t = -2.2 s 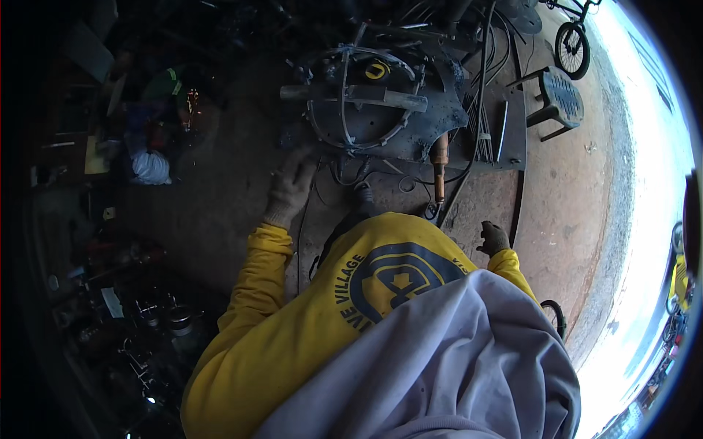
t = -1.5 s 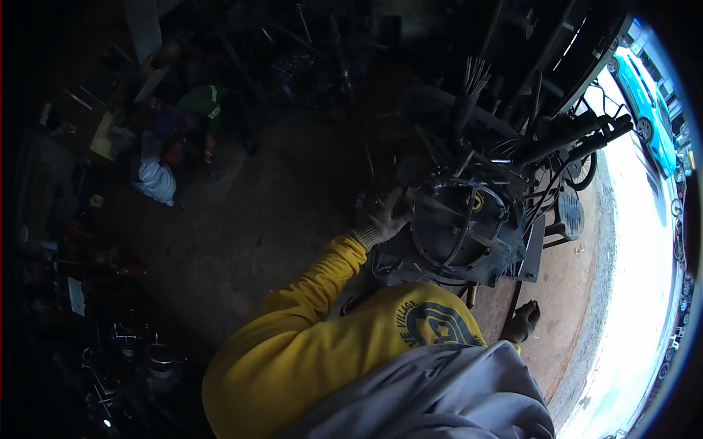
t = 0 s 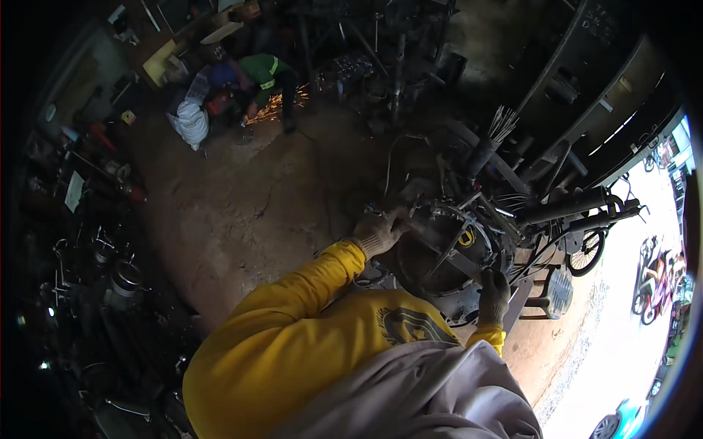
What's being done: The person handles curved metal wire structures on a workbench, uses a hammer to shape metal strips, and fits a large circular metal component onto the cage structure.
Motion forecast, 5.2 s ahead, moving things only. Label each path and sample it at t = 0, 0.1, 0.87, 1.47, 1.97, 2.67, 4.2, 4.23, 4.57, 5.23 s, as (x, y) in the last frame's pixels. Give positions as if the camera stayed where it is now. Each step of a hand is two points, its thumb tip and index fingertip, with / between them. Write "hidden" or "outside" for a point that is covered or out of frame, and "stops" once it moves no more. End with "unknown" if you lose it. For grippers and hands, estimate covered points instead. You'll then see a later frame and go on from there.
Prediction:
left hand: (412, 226)/(407, 213) (412, 228)/(409, 215) (408, 240)/(411, 218) (397, 236)/(401, 217) (397, 234)/(399, 217) (403, 240)/(411, 221) (317, 320)/(317, 317) (318, 322)/(318, 320) (349, 302)/(345, 296) (337, 324)/(326, 323)
right hand: (488, 271)/(486, 269) (487, 273)/(487, 272) (484, 281)/(482, 278) (496, 302)/(487, 300) (470, 301)/(466, 303) (457, 296)/(462, 298) (559, 221)/(557, 216) (558, 220)/(556, 215) (560, 214)/(557, 209) (594, 257)/(591, 255)

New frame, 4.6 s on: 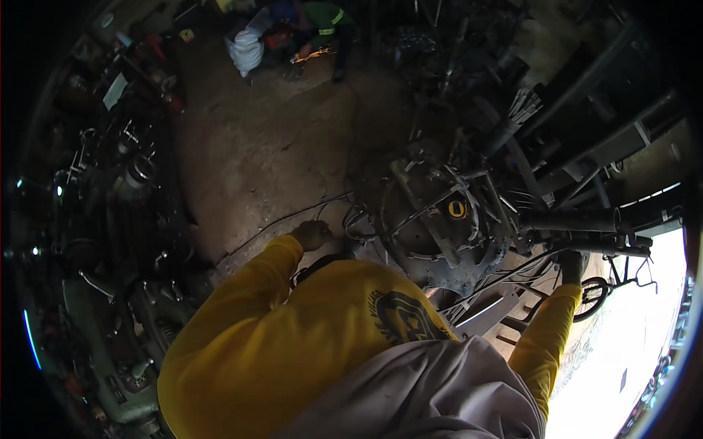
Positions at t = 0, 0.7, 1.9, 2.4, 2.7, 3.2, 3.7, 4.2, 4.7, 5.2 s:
left hand: (329, 241)/(328, 235) (310, 259)/(302, 257) (311, 254)/(309, 249) (305, 246)/(301, 241) (291, 234)/(291, 230) (240, 256)/(238, 256) (244, 228)/(246, 228) (254, 147)/(255, 148) (282, 106)/(283, 108) (327, 51)/(325, 56)
right hand: (568, 240)/(567, 235) (587, 295)/(585, 292) (458, 270)/(470, 260) (450, 267)/(460, 256) (398, 240)/(405, 227) (262, 167)/(259, 154) (275, 119)/(277, 111) (331, 69)/(335, 68) (354, 46)/(361, 48) (376, 29)/(381, 33)

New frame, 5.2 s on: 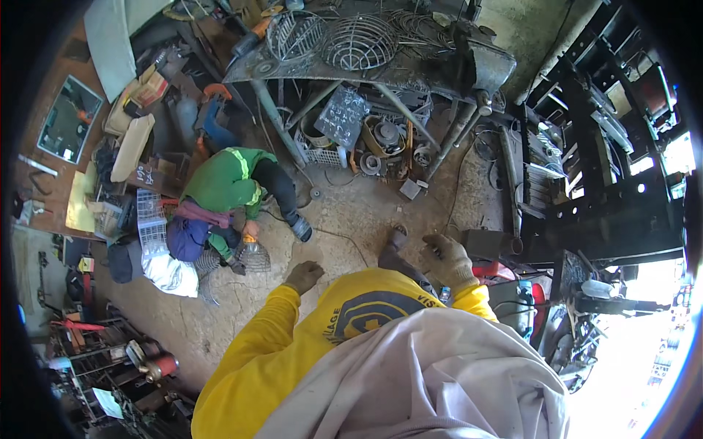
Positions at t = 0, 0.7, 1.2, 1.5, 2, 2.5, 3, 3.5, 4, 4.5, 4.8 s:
dome-shaped welded wire cage: (360, 44) (360, 44) (364, 64) (369, 61) (371, 40) (370, 51) (371, 45) (366, 52) (370, 53) (366, 50) (367, 46)
left hand: (322, 269)/(319, 270) (360, 82)/(362, 73) (369, 24)/(366, 22) (369, 25)/(362, 29) (337, 1)/(340, 13) (323, 19)/(328, 21) (322, 16)/(334, 18) (305, 19)/(326, 19) (331, 17)/(330, 29) (319, 16)/(338, 21) (327, 10)/(343, 19)
right hand: (427, 249)/(427, 241) (476, 49)/(482, 39) (485, 42)/(493, 39) (485, 43)/(494, 41) (487, 47)/(494, 43) (482, 44)/(491, 40) stops

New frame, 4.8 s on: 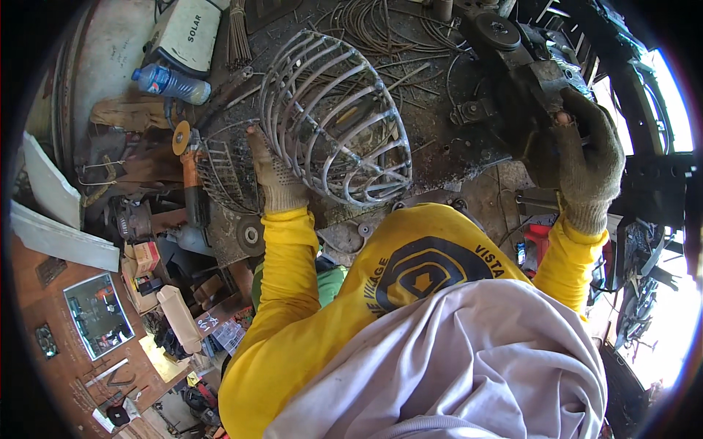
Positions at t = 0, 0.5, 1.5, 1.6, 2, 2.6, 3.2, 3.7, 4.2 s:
dome-shaped welded wire cage: (336, 117) (342, 118) (345, 116) (352, 112) (348, 111) (352, 117) (349, 121) (350, 131) (353, 129)
left hand: (243, 131)/(273, 106) (252, 130)/(281, 109) (271, 138)/(280, 127) (274, 135)/(284, 124) (283, 127)/(299, 127) (302, 123)/(319, 124) (287, 128)/(303, 115) (290, 126)/(306, 126) (303, 123)/(305, 120)

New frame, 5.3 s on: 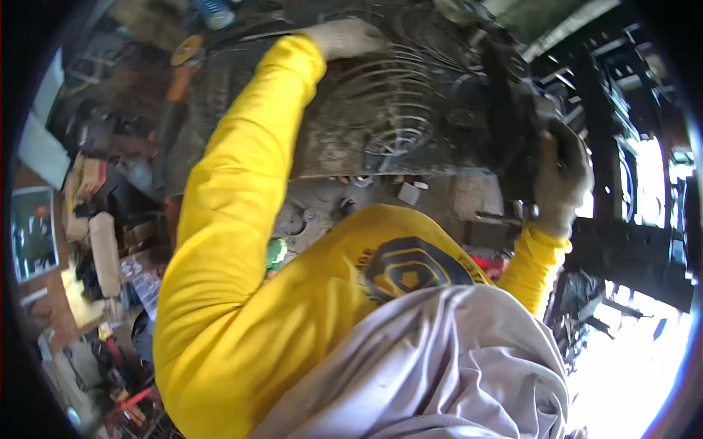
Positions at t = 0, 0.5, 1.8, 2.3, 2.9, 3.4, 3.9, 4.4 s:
left hand: (394, 53)/(386, 44) (442, 136)/(434, 91) (441, 259)/(444, 248) (398, 251)/(397, 242) (435, 291)/(435, 277) (462, 356)/(466, 346) (477, 386)/(478, 378) (503, 406)/(503, 399)
right hand: (549, 134)/(554, 122) (552, 138)/(559, 126) (443, 318)/(441, 318) (432, 321)/(428, 322) (406, 361)/(400, 359) (389, 388)/(382, 383) (402, 409)/(391, 406) (438, 410)/(428, 409)

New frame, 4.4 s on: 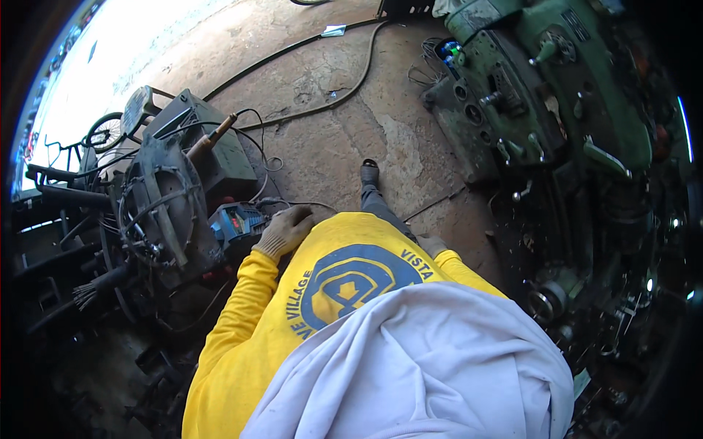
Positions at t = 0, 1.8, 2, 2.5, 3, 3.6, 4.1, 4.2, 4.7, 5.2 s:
left hand: (312, 220)/(309, 212) (173, 175)/(163, 178) (178, 180)/(168, 187) (177, 176)/(172, 179) (176, 169)/(170, 173) (182, 141)/(172, 148) (165, 144)/(161, 145) (152, 148)/(148, 148) (159, 155)/(157, 180) (163, 100)/(159, 103)
right hand: (412, 234)/(422, 238) (129, 121)/(135, 123) (88, 151)/(94, 155) (95, 184)/(95, 190) (102, 163)/(97, 169) (312, 38)/(313, 42) (257, 45)/(266, 46) (257, 46)/(266, 45) (240, 42)/(242, 43) (201, 72)/(209, 70)

